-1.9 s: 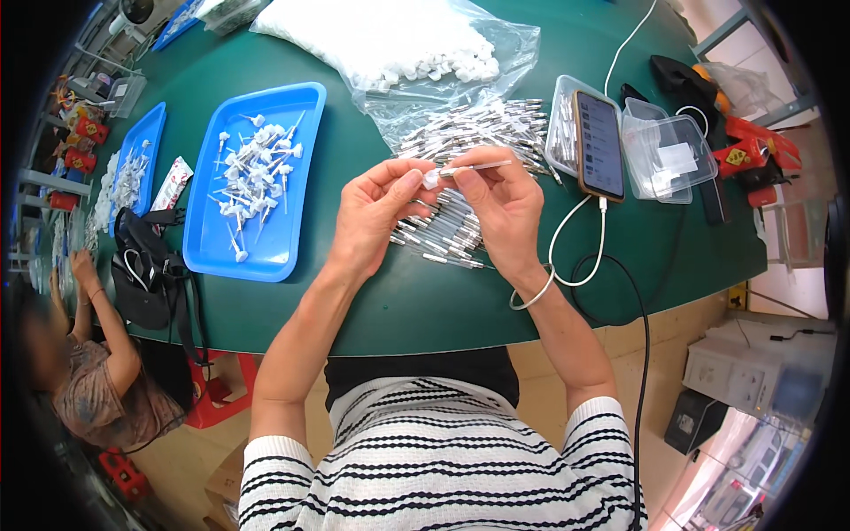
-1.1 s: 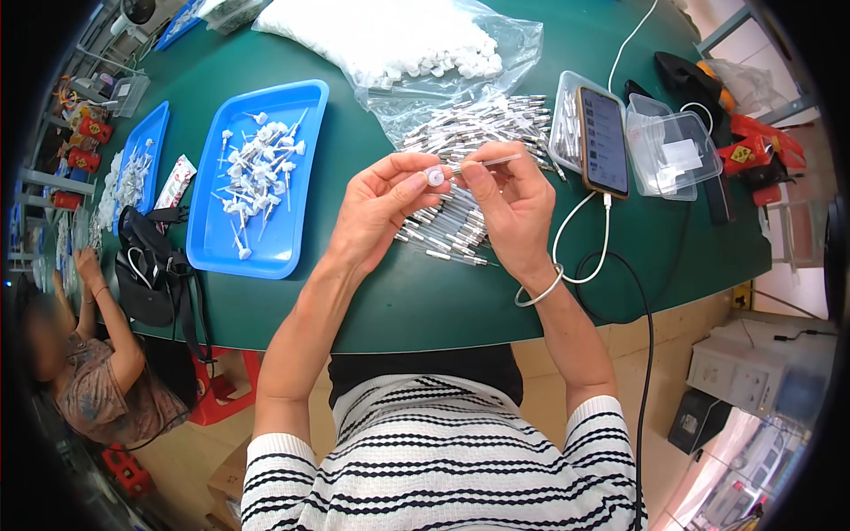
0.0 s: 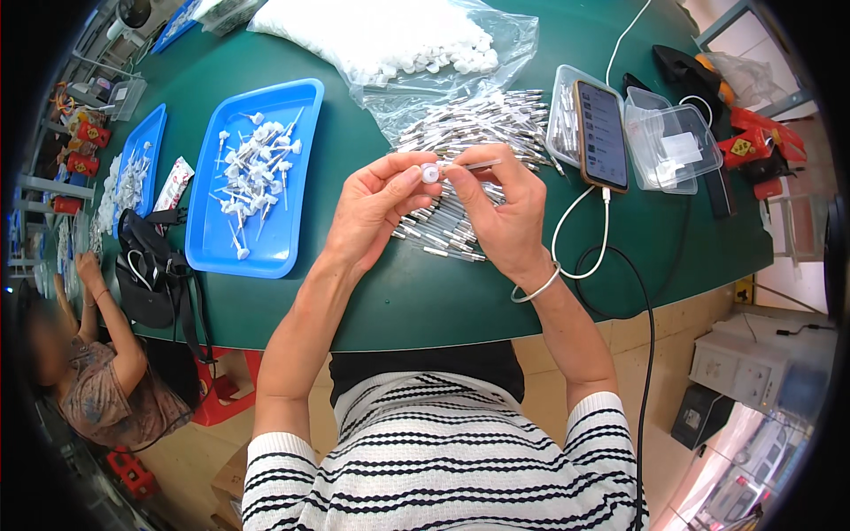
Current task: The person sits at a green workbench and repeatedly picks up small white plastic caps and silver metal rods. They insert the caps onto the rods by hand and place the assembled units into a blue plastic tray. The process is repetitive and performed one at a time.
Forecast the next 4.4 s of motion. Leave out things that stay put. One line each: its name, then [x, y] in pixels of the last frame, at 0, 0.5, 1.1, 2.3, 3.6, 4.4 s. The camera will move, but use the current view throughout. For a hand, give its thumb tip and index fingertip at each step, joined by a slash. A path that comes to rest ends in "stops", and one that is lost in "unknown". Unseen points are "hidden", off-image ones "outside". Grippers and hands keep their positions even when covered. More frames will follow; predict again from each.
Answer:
silver metal rod: [471, 166] [472, 165] [470, 167] [466, 167] [443, 172] [437, 177]
right hand: [451, 172]/[463, 167] [451, 172]/[463, 167] [446, 174]/[460, 167] [452, 181]/[463, 175] [452, 179]/[457, 178] [446, 184]/[446, 182]

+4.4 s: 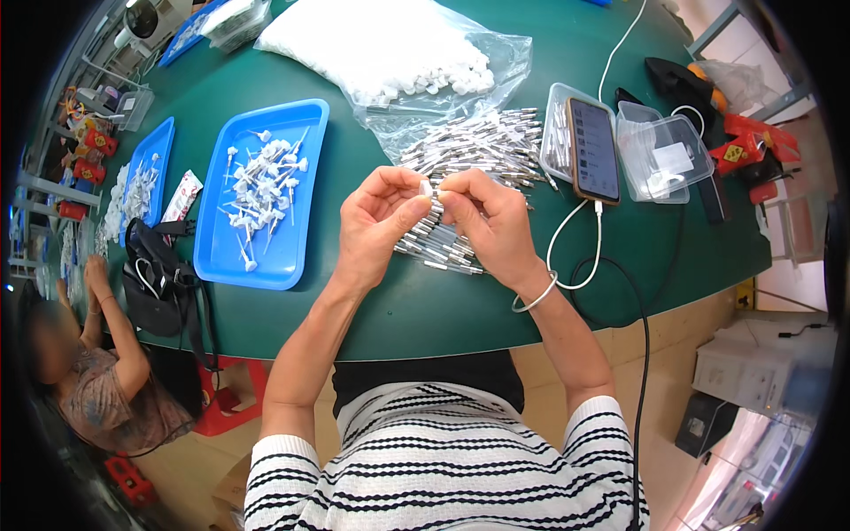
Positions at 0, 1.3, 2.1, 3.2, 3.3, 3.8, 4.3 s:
left hand: [424, 202]/[420, 180] [418, 194]/[418, 187] [415, 194]/[416, 189] [398, 180]/[408, 186] [404, 182]/[416, 197] [415, 188]/[416, 205] [410, 181]/[424, 208]

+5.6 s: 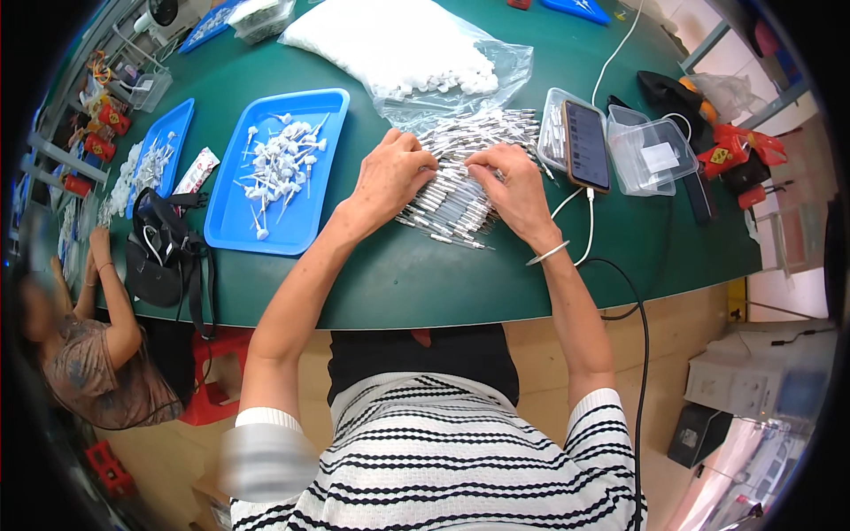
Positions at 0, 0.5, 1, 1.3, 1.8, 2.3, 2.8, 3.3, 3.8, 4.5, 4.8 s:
silver metal rod: hidden [465, 162] [511, 130] [506, 132] [460, 136] [463, 145] [462, 147] [461, 149] [459, 150] stops
left hand: [429, 173]/[431, 166] [436, 179]/[432, 175] [403, 97]/[403, 95] [386, 84]/[378, 84] [415, 153]/[421, 149] [423, 165]/[427, 158] [423, 165]/[425, 161] [423, 164]/[424, 161] [424, 164]/[425, 162] [417, 158]/[421, 160] [414, 158]/[419, 163]
right hand: [475, 171]/[473, 166] [462, 173]/[457, 154] [508, 127]/[491, 128] [505, 129]/[487, 129] [467, 135]/[451, 136] [464, 145]/[452, 145] [460, 147]/[447, 146] [460, 150]/[448, 147] [457, 150]/[447, 147] [456, 154]/[444, 148] [450, 158]/[441, 150]

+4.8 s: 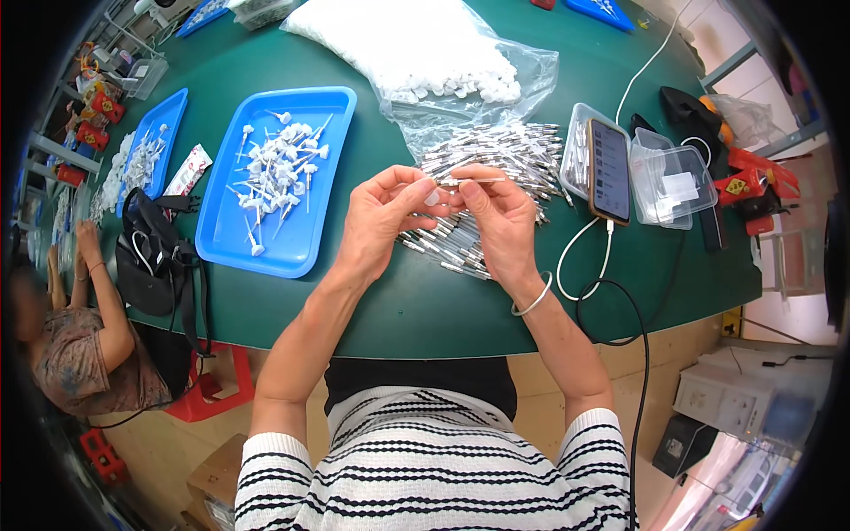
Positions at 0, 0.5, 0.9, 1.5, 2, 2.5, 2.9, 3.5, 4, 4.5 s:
left hand: [428, 181]/[432, 184] [426, 188]/[438, 173] [430, 189]/[441, 175] stops
right hand: [469, 185]/[459, 174] [481, 181]/[474, 177] [474, 185]/[474, 181] [467, 188]/[471, 184] [463, 192]/[468, 186] [456, 194]/[465, 192] [457, 197]/[467, 191] [458, 200]/[469, 193] [454, 201]/[465, 197] [462, 194]/[458, 189]

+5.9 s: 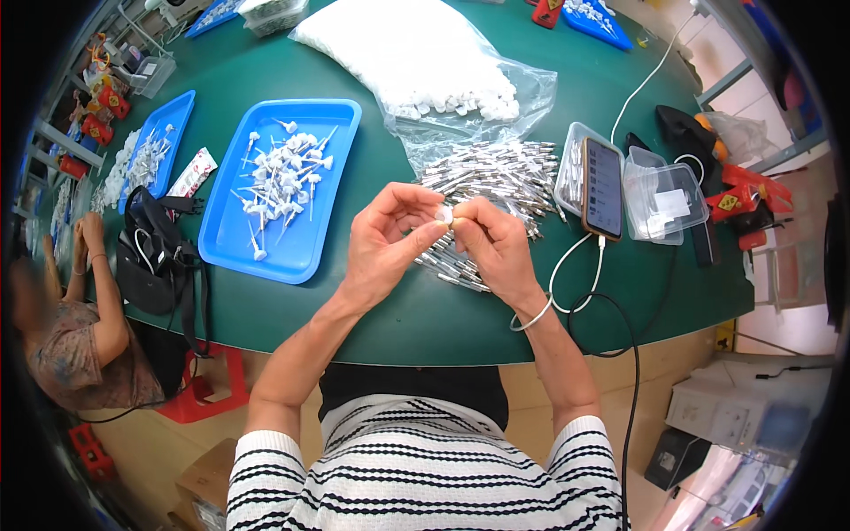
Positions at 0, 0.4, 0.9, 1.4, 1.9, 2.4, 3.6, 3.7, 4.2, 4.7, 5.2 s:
white plastic cap: [445, 214] [452, 222] [455, 212] [451, 213] [447, 213] [449, 212] [447, 218] [443, 219] [436, 229] [440, 230] [443, 219]
left hand: [441, 228]/[440, 204] [445, 235]/[449, 214] [444, 224]/[445, 196] [433, 217]/[440, 202] [426, 222]/[427, 215] [428, 223]/[424, 219] [425, 212]/[422, 211] [428, 212]/[422, 208] [422, 221]/[419, 225] [424, 220]/[426, 223] [432, 219]/[422, 222]
right hand: [454, 221]/[455, 225] [461, 224]/[452, 233] [461, 216]/[451, 214] [455, 221]/[449, 211] [453, 222]/[453, 209] [454, 222]/[454, 207] [449, 229]/[453, 216] [448, 230]/[453, 217] [445, 235]/[447, 221] [445, 236]/[447, 224] [448, 230]/[453, 217]

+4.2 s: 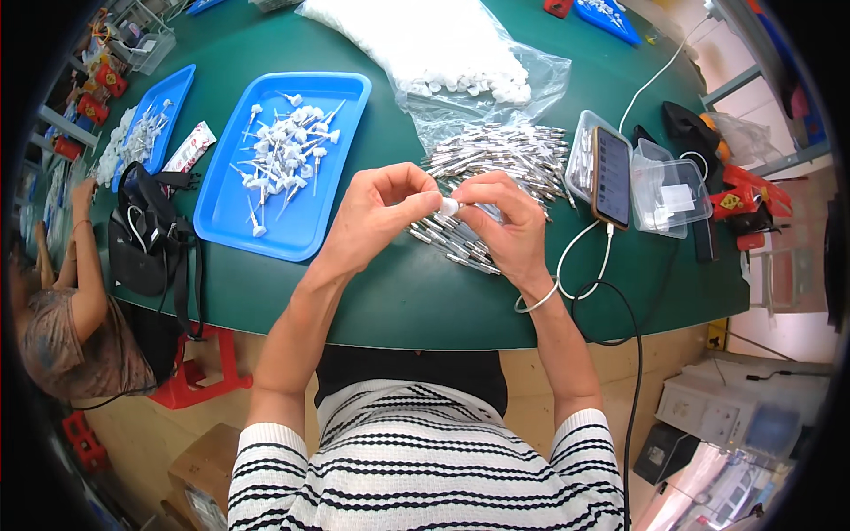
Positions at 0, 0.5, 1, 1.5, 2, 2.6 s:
white plastic cap: [449, 207] [453, 208] [457, 197] [461, 195] [438, 174] hidden
left hand: [435, 198]/[432, 203] [439, 196]/[439, 200] [446, 196]/[435, 199] [443, 188]/[450, 196] [414, 163]/[425, 177] [406, 155]/[411, 152]
right hand: [457, 214]/[461, 199] [457, 215]/[461, 202] [461, 208]/[467, 195] [462, 205]/[465, 191] [466, 201]/[470, 172] [494, 176]/[494, 150]

